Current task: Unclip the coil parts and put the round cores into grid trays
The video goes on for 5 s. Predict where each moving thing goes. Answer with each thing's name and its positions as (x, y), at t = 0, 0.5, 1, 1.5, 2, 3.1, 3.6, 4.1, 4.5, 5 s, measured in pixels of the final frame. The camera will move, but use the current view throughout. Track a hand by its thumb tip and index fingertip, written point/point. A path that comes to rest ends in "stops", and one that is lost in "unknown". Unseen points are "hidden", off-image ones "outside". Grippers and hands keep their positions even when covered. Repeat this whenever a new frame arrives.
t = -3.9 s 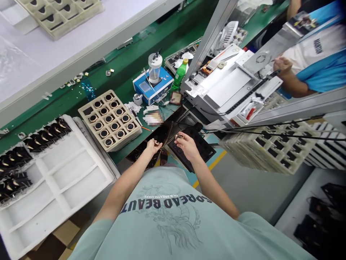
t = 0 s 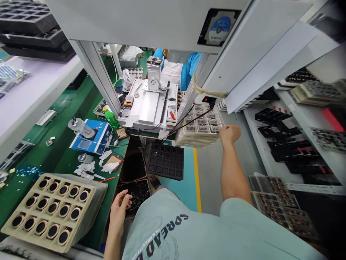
round gold-rimmed core: (128, 202) (127, 202) (118, 228) outside outside (77, 245) (74, 249) (71, 246) stops
clear plastic grid tray: (208, 119) (195, 142) (179, 169) (71, 207) (73, 210) (67, 213) stops
bunch of binder-clipped coil parts: outside outside outside outside outside hidden outside outside (96, 239) (99, 244)
left hand: (129, 194)/(127, 191) (127, 194)/(126, 190) (114, 222)/(116, 218) outside outside unknown

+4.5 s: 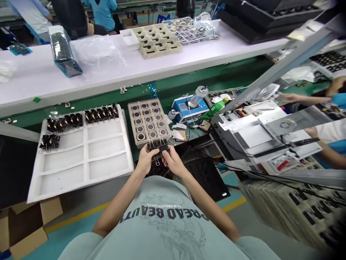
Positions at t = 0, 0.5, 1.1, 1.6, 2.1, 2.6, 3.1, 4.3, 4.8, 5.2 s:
bunch of binder-clipped coil parts: (157, 148) (152, 152) (154, 151) (162, 164) (163, 168) hidden hidden hidden hidden hidden
round gold-rimmed core: hidden hidden hidden hidden hidden (162, 160) (197, 150) (141, 133) (140, 130) (140, 130)
round gold-rimmed core: hidden hidden hidden hidden hidden (155, 164) (180, 152) (142, 159) (134, 146) (140, 132)
left hand: (160, 149)/(156, 146) (160, 153)/(156, 151) (166, 152)/(160, 150) (170, 168)/(165, 157) (173, 173)/(169, 161) (161, 162)/(158, 160) (180, 147)/(183, 146) (139, 158)/(139, 154) (130, 146)/(127, 147) (111, 139)/(109, 140)
right hand: (163, 151)/(163, 151) (163, 168)/(163, 162) (162, 171)/(164, 174) (173, 155)/(169, 157) (166, 158)/(164, 161) (166, 162)/(163, 151) (193, 151)/(197, 145) (141, 134)/(139, 133) (138, 137)/(135, 131) (137, 132)/(136, 131)

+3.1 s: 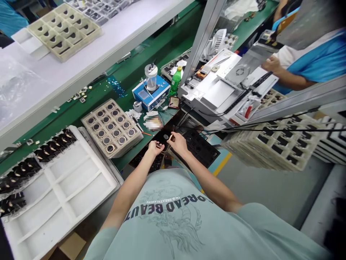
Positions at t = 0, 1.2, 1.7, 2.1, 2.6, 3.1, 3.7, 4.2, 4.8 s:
bunch of binder-clipped coil parts: (12, 204) (12, 204) (12, 204) (12, 204) (14, 210) (57, 188) (112, 159) stops
round gold-rimmed core: (172, 137) (110, 148) (107, 144) stops
round gold-rimmed core: (159, 145) (118, 178) (103, 171) (107, 150) (108, 140) (106, 143) (102, 135) stops
left hand: (156, 142)/(157, 141) (112, 181)/(113, 175) (94, 176)/(95, 176) (72, 179)/(71, 180) (23, 210)/(1, 223) unknown
right hand: (168, 141)/(170, 133) (110, 151)/(107, 151) (103, 159)/(98, 154) (102, 154)/(101, 152) (103, 141)/(103, 141) (102, 146)/(102, 144) (115, 165)/(121, 164) (128, 176)/(129, 167) (137, 176)/(140, 170)

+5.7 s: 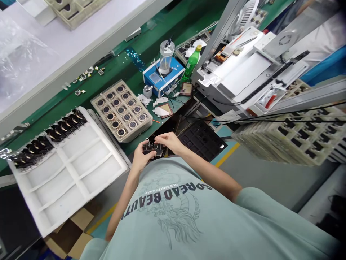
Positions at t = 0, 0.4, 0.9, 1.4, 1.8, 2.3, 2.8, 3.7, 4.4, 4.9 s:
bunch of binder-clipped coil parts: (23, 158) (23, 158) (23, 158) (23, 158) (23, 158) (23, 158) (23, 158) (23, 158) (26, 172) (26, 171)
round gold-rimmed core: hidden hidden (143, 155) (170, 132) (188, 119) (168, 117) (115, 114) (107, 114) stops
round gold-rimmed core: hidden hidden (134, 158) (162, 138) (167, 126) (158, 143) (132, 160) (114, 150) (120, 115) (111, 109)
left hand: (156, 152)/(149, 142) (160, 155)/(155, 143) (142, 154)/(137, 151) (163, 132)/(164, 132) (167, 120)/(168, 122) (155, 135)/(155, 140) (120, 163)/(124, 161) (98, 161)/(100, 159) (18, 174)/(14, 178) (10, 166)/(10, 173)
right hand: (155, 138)/(155, 140) (150, 145)/(150, 148) (150, 148)/(149, 140) (168, 134)/(168, 129) (187, 121)/(186, 119) (166, 118)/(166, 115) (112, 116)/(111, 118) (104, 140)/(100, 135) (108, 119)/(109, 118) (101, 112)/(102, 112)

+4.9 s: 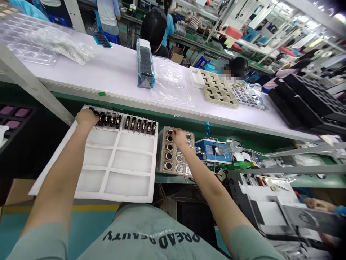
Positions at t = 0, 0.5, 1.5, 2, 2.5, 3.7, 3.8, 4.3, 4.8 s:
bunch of binder-clipped coil parts: (96, 117) (125, 137) (193, 183) (189, 183) (173, 174) (185, 203) (177, 201) hidden hidden
round gold-rimmed core: (171, 132) (172, 131) (175, 125) stops
round gold-rimmed core: hidden hidden hidden hidden hidden hidden hidden (206, 199) (225, 204)
round gold-rimmed core: hidden hidden hidden hidden hidden hidden hidden (201, 200) (205, 190)
right hand: (174, 133)/(172, 132) (173, 135)/(172, 132) (204, 204)/(201, 196) (188, 203)/(188, 212) (178, 195)/(177, 190) (204, 193)/(197, 195) (199, 191)/(191, 191) (209, 203)/(206, 192) (230, 202)/(227, 200)

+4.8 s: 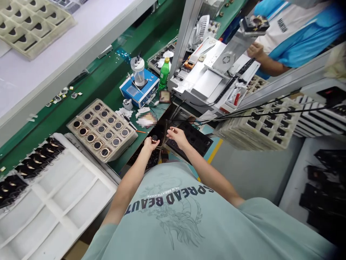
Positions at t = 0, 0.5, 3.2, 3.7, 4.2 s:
bunch of binder-clipped coil parts: (6, 191) (6, 191) (22, 231) (114, 158) (126, 150)
round gold-rimmed core: (169, 132) (140, 138) (114, 146) stops
round gold-rimmed core: (155, 138) (139, 162) (108, 145) (96, 146) (96, 146)
left hand: (152, 138)/(152, 137) (135, 156)/(142, 156) outside (98, 173)/(95, 170) (126, 155)/(119, 150)
right hand: (168, 130)/(169, 128) (137, 135)/(137, 137) (112, 145)/(110, 145) (108, 158)/(116, 165) (129, 171)/(133, 159)

